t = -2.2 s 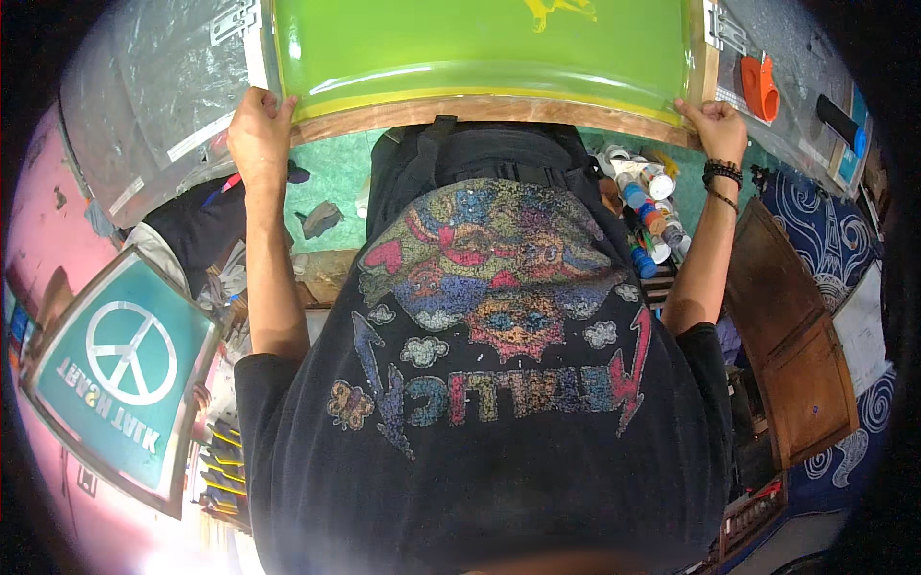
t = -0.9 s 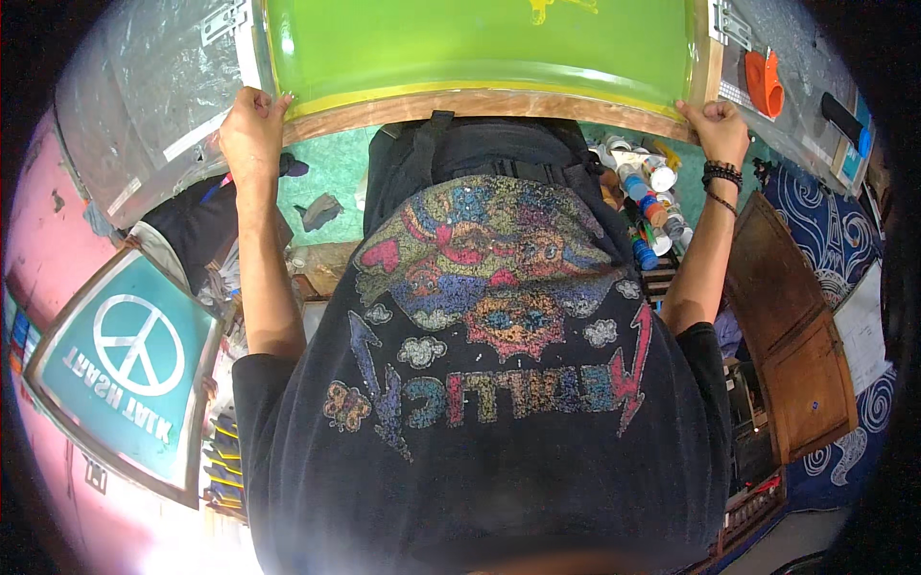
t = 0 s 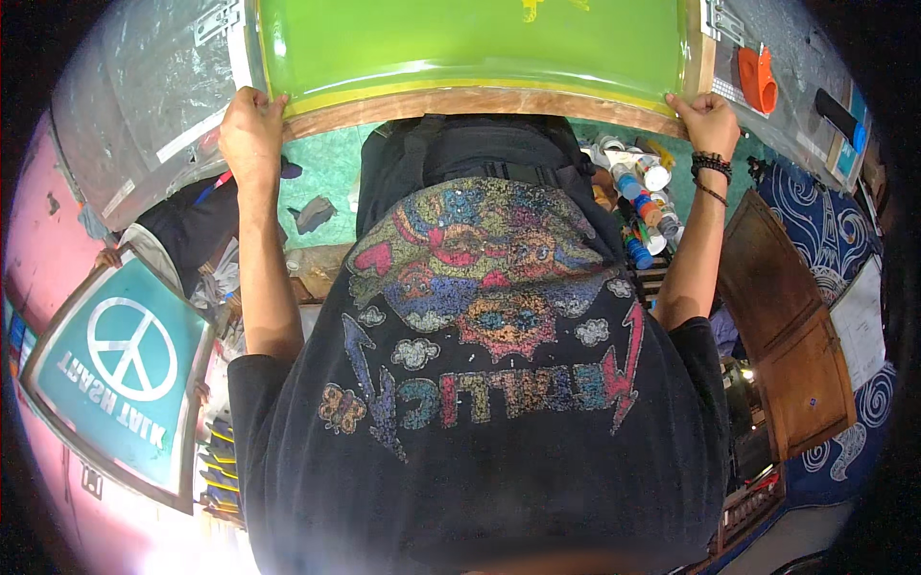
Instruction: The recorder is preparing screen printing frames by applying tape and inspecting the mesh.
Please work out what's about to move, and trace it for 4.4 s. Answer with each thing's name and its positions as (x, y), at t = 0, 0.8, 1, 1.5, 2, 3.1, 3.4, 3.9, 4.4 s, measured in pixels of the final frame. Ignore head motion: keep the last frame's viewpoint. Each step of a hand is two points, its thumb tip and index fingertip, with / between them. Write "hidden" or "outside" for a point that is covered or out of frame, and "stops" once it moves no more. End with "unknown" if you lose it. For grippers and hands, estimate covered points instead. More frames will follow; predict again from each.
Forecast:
wooden screen printing frame with green mesh: (478, 23) (471, 20) (475, 18) (476, 16) outside outside outside outside outside
left hand: (283, 98)/(260, 104) (376, 77)/(362, 69) (497, 88)/(487, 73) (374, 95)/(356, 96) (306, 95)/(285, 76) (294, 61)/(307, 58) (293, 61)/(306, 60) (292, 67)/(308, 62) (282, 67)/(293, 63)
right hand: (670, 97)/(695, 111) (628, 66)/(641, 54) (535, 83)/(544, 72) (584, 93)/(609, 94) (634, 85)/(653, 96) (332, 123)/(339, 86) (318, 134)/(336, 99) (323, 151)/(339, 96) (406, 121)/(443, 74)

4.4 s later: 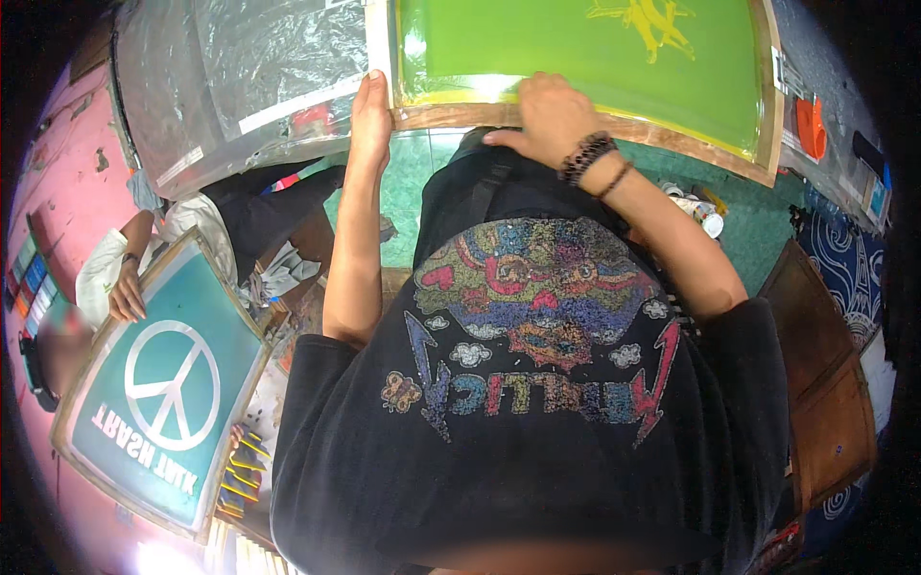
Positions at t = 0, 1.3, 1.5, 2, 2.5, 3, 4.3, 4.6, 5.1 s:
wooden screen printing frame with green mesh: (587, 32) (594, 18) (595, 23) (589, 28) (572, 32) (569, 28) (568, 15) (560, 9) (549, 16)
left hand: (373, 71)/(381, 71) (380, 89)/(367, 82) (378, 87)/(365, 85) (374, 94)/(354, 91) (386, 88)/(362, 84) (390, 87)/(367, 86) (380, 97)/(357, 94) (381, 91)/(355, 91) (230, 183)/(211, 195)
right hand: (483, 141)/(520, 102) (740, 189)/(756, 144) (729, 198)/(738, 143) (722, 186)/(735, 140) (518, 154)/(539, 102) (476, 146)/(503, 102) (722, 197)/(736, 167) (721, 182)/(724, 159) (703, 140)/(698, 124)

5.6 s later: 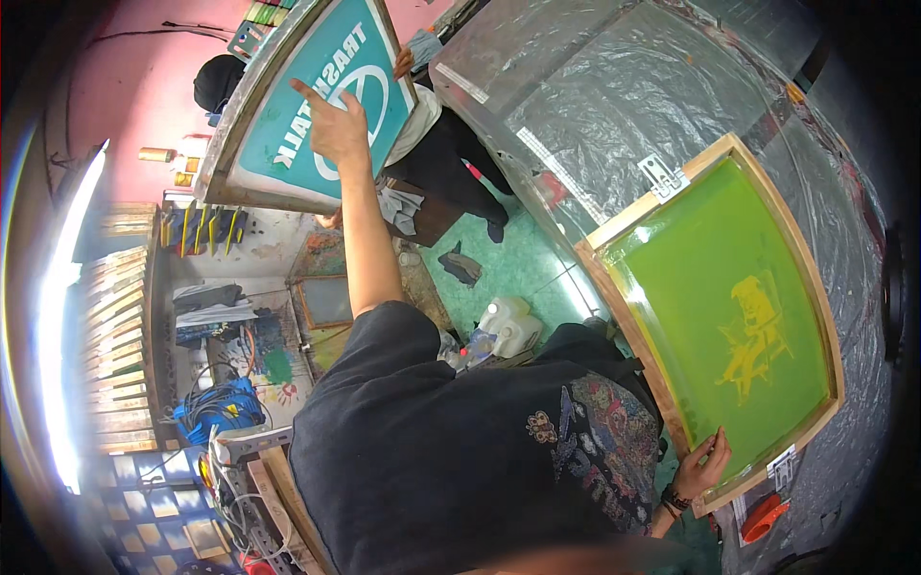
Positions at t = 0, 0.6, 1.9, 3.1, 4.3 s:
left hand: (348, 96)/(287, 90) (295, 61)/(263, 59) (268, 68)/(289, 91) (322, 99)/(304, 92) (640, 219)/(628, 193)
right hand: (715, 439)/(723, 428) (726, 421)/(735, 410) (750, 424)/(760, 414) (743, 427)/(752, 417) (736, 465)/(745, 482)

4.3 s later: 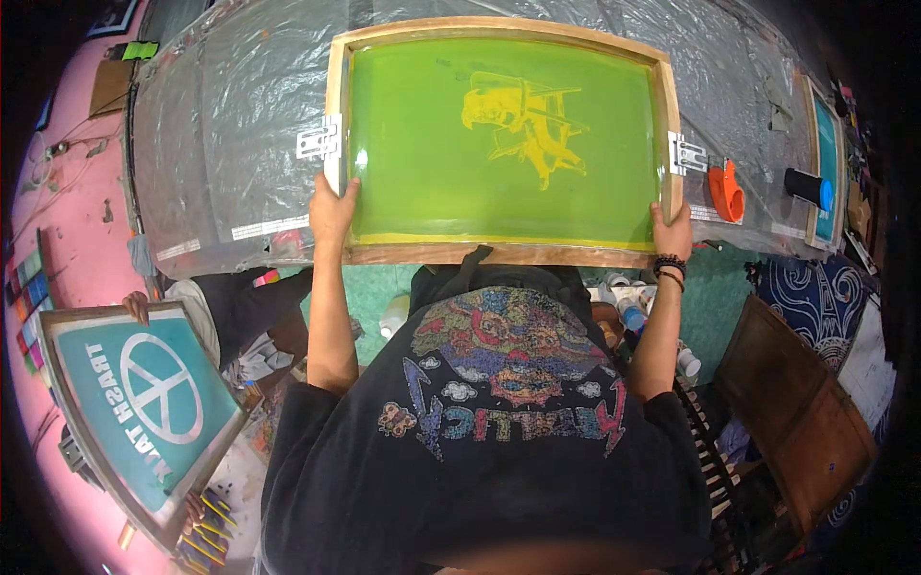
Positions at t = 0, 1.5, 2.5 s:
wooden screen printing frame with green mesh: (504, 141) (525, 143) (453, 154)
orange tape dispenser: (725, 193) (729, 189) (535, 202)
left hand: (355, 179)/(329, 174) (374, 171)/(352, 157) (495, 225)/(512, 199)
right hand: (657, 201)/(681, 199) (714, 187)/(737, 180) (583, 230)/(552, 180)

